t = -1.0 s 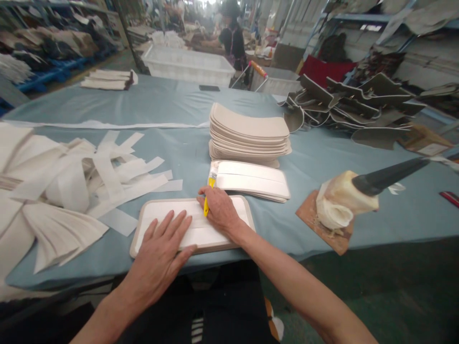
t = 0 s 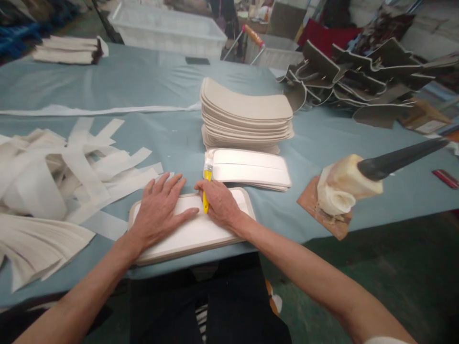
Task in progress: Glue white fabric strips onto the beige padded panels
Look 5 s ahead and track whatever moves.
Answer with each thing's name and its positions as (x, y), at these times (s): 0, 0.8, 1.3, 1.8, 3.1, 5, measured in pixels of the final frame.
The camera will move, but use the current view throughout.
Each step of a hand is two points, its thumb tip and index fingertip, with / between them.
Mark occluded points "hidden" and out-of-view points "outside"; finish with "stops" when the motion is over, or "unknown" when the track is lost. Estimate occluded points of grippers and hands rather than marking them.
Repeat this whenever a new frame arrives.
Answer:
yellow-handled glue brush: (207, 183) (219, 178) (303, 166) (294, 169) (268, 190) hidden
beige padded panel with white face: (250, 167) (250, 167) (245, 164) (244, 166) (195, 214) (181, 227)
left hand: (194, 207)/(185, 180) (164, 198)/(164, 178) (218, 164)/(209, 162) (229, 153)/(215, 156) (136, 223)/(132, 217) (183, 253)/(181, 240)
right hand: (203, 194)/(195, 191) (212, 192)/(208, 190) (282, 167)/(291, 163) (273, 172)/(285, 165) (241, 201)/(253, 195) unknown

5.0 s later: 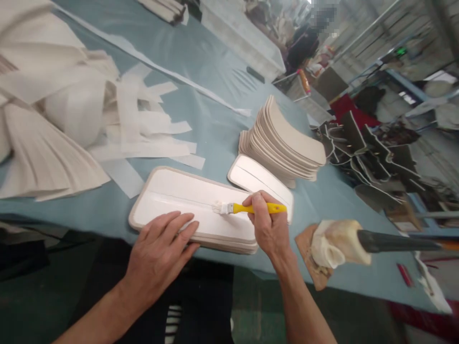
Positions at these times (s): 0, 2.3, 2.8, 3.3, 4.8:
white fabric strip: hidden hidden hidden (123, 116) (199, 252)
left hand: (193, 239)/(198, 225) (128, 197)/(130, 183) (130, 129)/(114, 120) (129, 105)/(126, 116) (188, 215)/(169, 218)

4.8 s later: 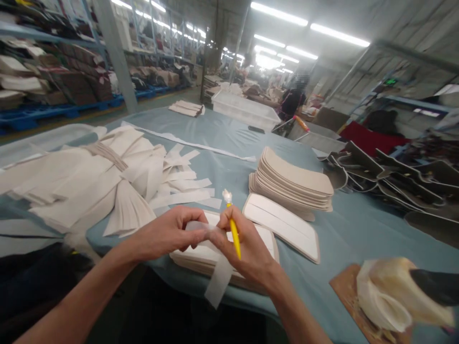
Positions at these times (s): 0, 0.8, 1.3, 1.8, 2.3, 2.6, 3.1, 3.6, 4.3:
yellow-handled glue brush: (232, 223) (221, 218) (213, 219) (214, 219) (213, 218) (212, 217) (212, 217) (213, 217) (229, 222)
white fabric strip: (222, 263) (217, 251) (216, 252) (217, 252) (218, 251) (219, 250) (220, 251) (219, 252) (224, 242)
left hand: (214, 236)/(202, 241) (169, 245)/(171, 243) (175, 250)/(179, 244) (173, 248)/(177, 241) (173, 237)/(176, 229) (175, 232)/(179, 226) (180, 229)/(183, 225) (184, 227)/(187, 227) (187, 228)/(189, 227)
right hand: (210, 234)/(225, 232) (206, 226)/(213, 225) (200, 228)/(205, 227) (202, 228)/(205, 226) (201, 228)/(204, 224) (201, 226)/(204, 223) (200, 227)/(204, 223) (200, 226)/(203, 223) (217, 230)/(220, 225)

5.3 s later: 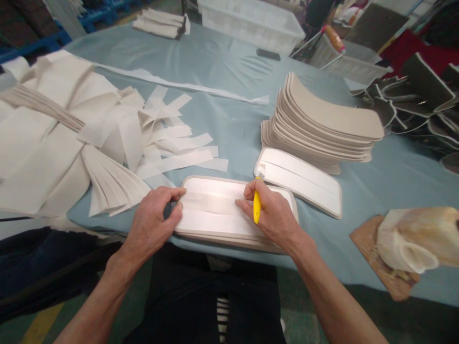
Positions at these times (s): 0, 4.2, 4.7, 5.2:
yellow-handled glue brush: (258, 193) (336, 209) (319, 208) (333, 210)
right hand: (241, 202)/(248, 198) (313, 204)/(316, 209) (292, 214)/(300, 212) (306, 209)/(307, 211)

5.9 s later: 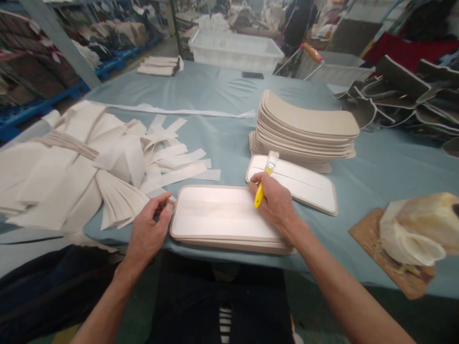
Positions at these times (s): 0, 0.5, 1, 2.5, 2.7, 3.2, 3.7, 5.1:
yellow-handled glue brush: (265, 179) (267, 180) (261, 183) (257, 180) (257, 179) (256, 181) (257, 180) (257, 183)
left hand: (169, 205)/(169, 195) (186, 176)/(190, 165) (218, 176)/(215, 164) (212, 186)/(211, 171) (218, 190)/(212, 171) (226, 203)/(220, 176) (215, 194)/(214, 173) (231, 184)/(226, 167)

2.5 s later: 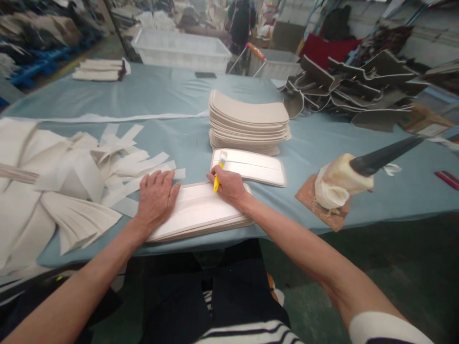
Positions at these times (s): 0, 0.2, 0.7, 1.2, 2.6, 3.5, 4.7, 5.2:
yellow-handled glue brush: (219, 172) (219, 172) (219, 173) (219, 172) (220, 175) (220, 173) (222, 173) (249, 152)
left hand: (178, 185)/(176, 172) (183, 187)/(176, 172) (194, 197)/(186, 175) (182, 192)/(179, 174) (195, 180)/(190, 166) (144, 181)/(137, 166) (147, 206)/(142, 191) unknown
right hand: (209, 175)/(213, 175) (209, 176)/(213, 175) (208, 176)/(212, 176) (209, 176)/(213, 175) (211, 177)/(214, 177) (212, 176)/(215, 176) (213, 175)/(215, 177) (239, 154)/(235, 156)

